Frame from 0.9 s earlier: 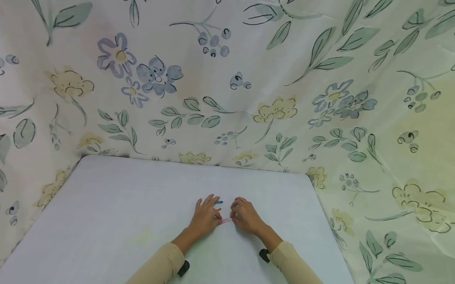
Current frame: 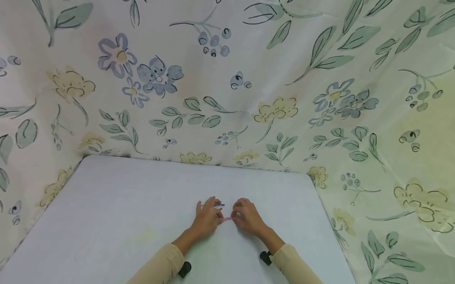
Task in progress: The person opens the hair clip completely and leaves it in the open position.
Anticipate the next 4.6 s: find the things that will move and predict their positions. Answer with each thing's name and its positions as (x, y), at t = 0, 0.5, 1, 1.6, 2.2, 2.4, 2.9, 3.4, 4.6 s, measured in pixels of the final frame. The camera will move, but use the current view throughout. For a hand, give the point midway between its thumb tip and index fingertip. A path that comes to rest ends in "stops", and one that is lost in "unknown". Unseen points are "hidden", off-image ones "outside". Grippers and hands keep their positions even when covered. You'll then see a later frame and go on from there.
left hand: (222, 222) (219, 212) (219, 212) (219, 211) (220, 211) (220, 214) (218, 222) (220, 225) (233, 213)
right hand: (232, 219) (230, 214) (230, 214) (229, 213) (230, 213) (231, 216) (230, 220) (229, 223) (243, 208)

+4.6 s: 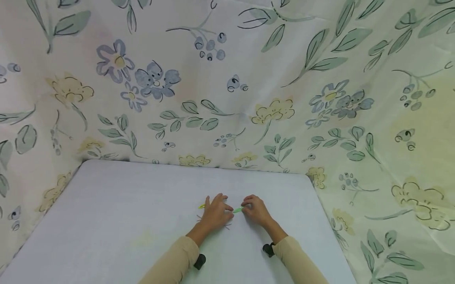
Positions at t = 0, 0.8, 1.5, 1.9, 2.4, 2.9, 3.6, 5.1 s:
green hair clip: (237, 210) (238, 209) (236, 210) (233, 210) (233, 209) (232, 203) (232, 201) (231, 209)
left hand: (232, 215) (233, 215) (231, 214) (227, 212) (226, 210) (225, 204) (225, 202) (225, 211)
right hand: (242, 209) (242, 211) (240, 212) (238, 211) (237, 210) (235, 205) (235, 202) (236, 208)

